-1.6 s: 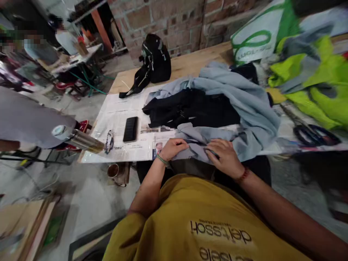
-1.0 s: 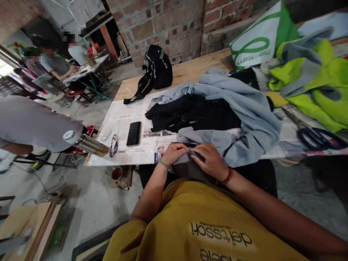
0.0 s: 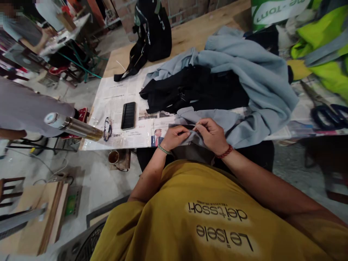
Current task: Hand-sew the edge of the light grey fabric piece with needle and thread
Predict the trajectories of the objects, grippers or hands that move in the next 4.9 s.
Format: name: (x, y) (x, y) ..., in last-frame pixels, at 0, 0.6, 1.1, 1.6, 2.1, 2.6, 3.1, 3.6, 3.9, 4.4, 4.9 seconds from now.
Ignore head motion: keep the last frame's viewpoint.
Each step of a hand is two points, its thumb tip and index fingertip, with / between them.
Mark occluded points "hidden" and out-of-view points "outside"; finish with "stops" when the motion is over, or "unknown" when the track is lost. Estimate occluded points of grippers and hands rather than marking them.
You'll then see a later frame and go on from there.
light grey fabric piece: (220, 120) (205, 129) (208, 127) (210, 126) (209, 126) (210, 125) (213, 121) (210, 120) (213, 120) stops
sewing needle with thread: (194, 128) (198, 120) (241, 97) (266, 92) (277, 87) (287, 89) (202, 142) (191, 140) (191, 139) (195, 137) (195, 138)
left hand: (190, 133)/(190, 134) (189, 132)/(189, 134) (189, 132)/(189, 133) (189, 132)/(189, 133) (189, 132)/(189, 133) (188, 132)/(188, 133) (188, 132)/(188, 132) (186, 133)/(187, 134) (188, 134)/(189, 134) (192, 141)/(195, 141) (192, 142)/(195, 141)
right hand: (196, 125)/(196, 126) (204, 122)/(200, 120) (244, 104)/(239, 99) (271, 97)/(266, 92) (276, 92)/(273, 87) (294, 93)/(289, 86) (207, 143)/(203, 143) (193, 143)/(191, 145) (192, 142)/(191, 146) (193, 141)/(196, 147) (195, 140)/(196, 140)

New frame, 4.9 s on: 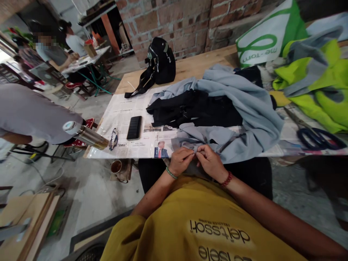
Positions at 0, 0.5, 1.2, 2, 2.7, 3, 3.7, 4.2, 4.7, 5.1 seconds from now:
light grey fabric piece: (214, 136) (214, 131) (213, 135) (213, 136) (213, 134) (204, 140) (208, 141) stops
sewing needle with thread: (196, 151) (196, 139) (196, 151) (194, 149) (196, 144) (200, 137) (213, 134) (236, 118) (255, 113) (254, 114)
right hand: (196, 153)/(197, 153) (199, 140)/(197, 142) (199, 151)/(199, 152) (195, 148)/(194, 151) (196, 143)/(196, 145) (203, 132)/(204, 134) (219, 130)/(216, 130) (256, 110)/(253, 110) (259, 118)/(252, 115) (258, 118)/(252, 118)

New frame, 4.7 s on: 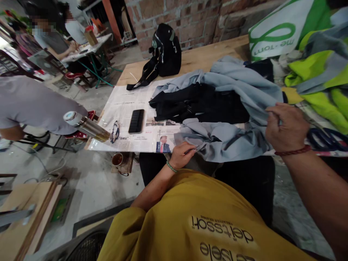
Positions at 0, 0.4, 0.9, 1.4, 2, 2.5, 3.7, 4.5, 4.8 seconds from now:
sewing needle with thread: (266, 109) (266, 111) (258, 115) (288, 108) (265, 121) (205, 142) (229, 136) (198, 152) (198, 150)
right hand: (270, 114)/(262, 111) (270, 115)/(262, 114) (260, 119)/(256, 116) (291, 114)/(287, 109) (276, 119)/(267, 116) (208, 146)/(203, 141) (231, 131)/(232, 134) (199, 153)/(198, 157) (199, 152)/(198, 157)

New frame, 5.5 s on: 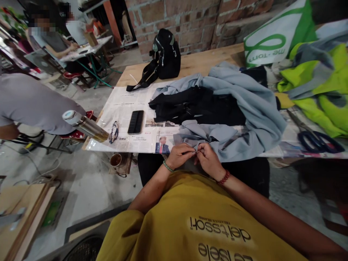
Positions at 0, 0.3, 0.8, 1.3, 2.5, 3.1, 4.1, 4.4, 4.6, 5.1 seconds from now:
light grey fabric piece: (214, 133) (213, 134) (207, 135) (216, 130) (215, 133) stops
sewing needle with thread: (196, 150) (199, 152) (214, 133) (194, 139) (193, 147) stops
right hand: (195, 152)/(198, 151) (200, 154)/(199, 153) (216, 138)/(214, 133) (196, 142)/(193, 140) (195, 148)/(192, 150) (196, 148)/(193, 148) (196, 148)/(194, 150) (200, 147)/(193, 147) (198, 148)/(193, 148) (197, 149)/(194, 151)

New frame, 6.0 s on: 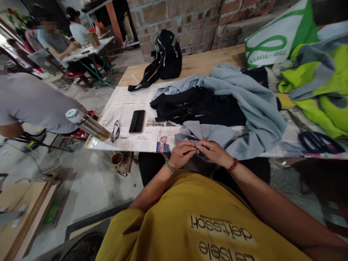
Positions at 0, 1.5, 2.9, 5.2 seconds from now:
sewing needle with thread: (196, 146) (197, 146) (202, 138) hidden
right hand: (197, 146)/(196, 150) (199, 145)/(197, 148) (209, 136)/(206, 136) unknown

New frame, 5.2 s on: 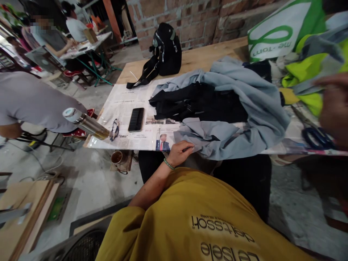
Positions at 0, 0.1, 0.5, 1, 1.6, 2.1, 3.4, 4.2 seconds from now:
light grey fabric piece: (214, 136) (213, 136) (206, 135) (212, 125) (215, 122) (212, 122) (216, 120) (217, 121)
sewing needle with thread: hidden (255, 118) (211, 134) (224, 113) (228, 111) (226, 111) (193, 135) (192, 136)
left hand: (194, 149)/(195, 148) (194, 149)/(195, 148) (193, 147)/(194, 147) (188, 128)/(189, 127) (192, 125)/(191, 124) (191, 129)/(193, 127) (192, 139)/(192, 139) (191, 139)/(192, 139)

